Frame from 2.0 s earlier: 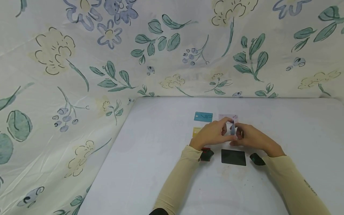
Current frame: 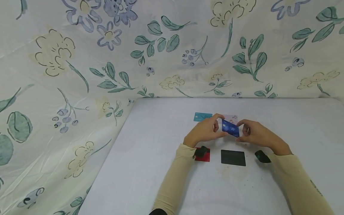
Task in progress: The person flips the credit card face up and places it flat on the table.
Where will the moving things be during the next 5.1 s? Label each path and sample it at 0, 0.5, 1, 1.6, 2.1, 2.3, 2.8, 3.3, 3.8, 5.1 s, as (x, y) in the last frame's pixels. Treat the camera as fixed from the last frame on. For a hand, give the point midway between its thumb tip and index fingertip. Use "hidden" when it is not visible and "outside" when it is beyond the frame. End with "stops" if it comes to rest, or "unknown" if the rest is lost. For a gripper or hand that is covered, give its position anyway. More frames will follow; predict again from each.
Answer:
dark blue VIP card: (231, 128) (231, 129) (230, 129) (229, 131) (229, 132) (229, 132) (229, 135) stops
left hand: (216, 126) (215, 127) (213, 128) (212, 130) (212, 132) stops

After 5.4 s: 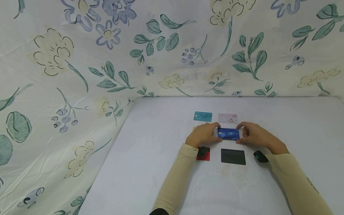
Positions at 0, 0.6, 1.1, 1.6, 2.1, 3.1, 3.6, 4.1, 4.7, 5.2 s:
left hand: (211, 134) (211, 133) (211, 133) (211, 133) (212, 129) (187, 145) (182, 150) stops
right hand: (226, 135) (226, 135) (226, 135) (226, 134) (226, 128) (210, 138) (202, 148) (200, 153) stops

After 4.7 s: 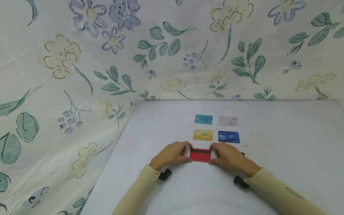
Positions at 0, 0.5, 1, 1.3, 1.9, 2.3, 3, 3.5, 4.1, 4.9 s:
left hand: (183, 154) (183, 154) (183, 153) (183, 153) (183, 154) (184, 154) (191, 151) (195, 151) (198, 150) (199, 151)

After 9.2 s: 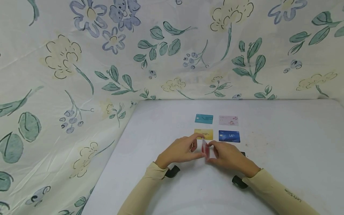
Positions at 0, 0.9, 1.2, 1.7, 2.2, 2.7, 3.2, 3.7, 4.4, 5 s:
left hand: (195, 146) (190, 145) (189, 146) (187, 147) (187, 149) (187, 150) stops

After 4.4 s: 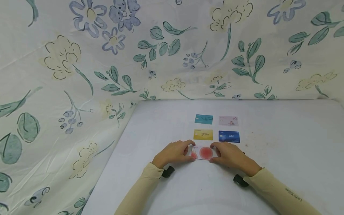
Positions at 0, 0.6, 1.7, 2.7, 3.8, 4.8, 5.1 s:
left hand: (186, 152) (186, 152) (196, 147) (209, 149) (214, 154) stops
right hand: (200, 154) (201, 155) (215, 144) (225, 147) (230, 155) (231, 158) (231, 158)

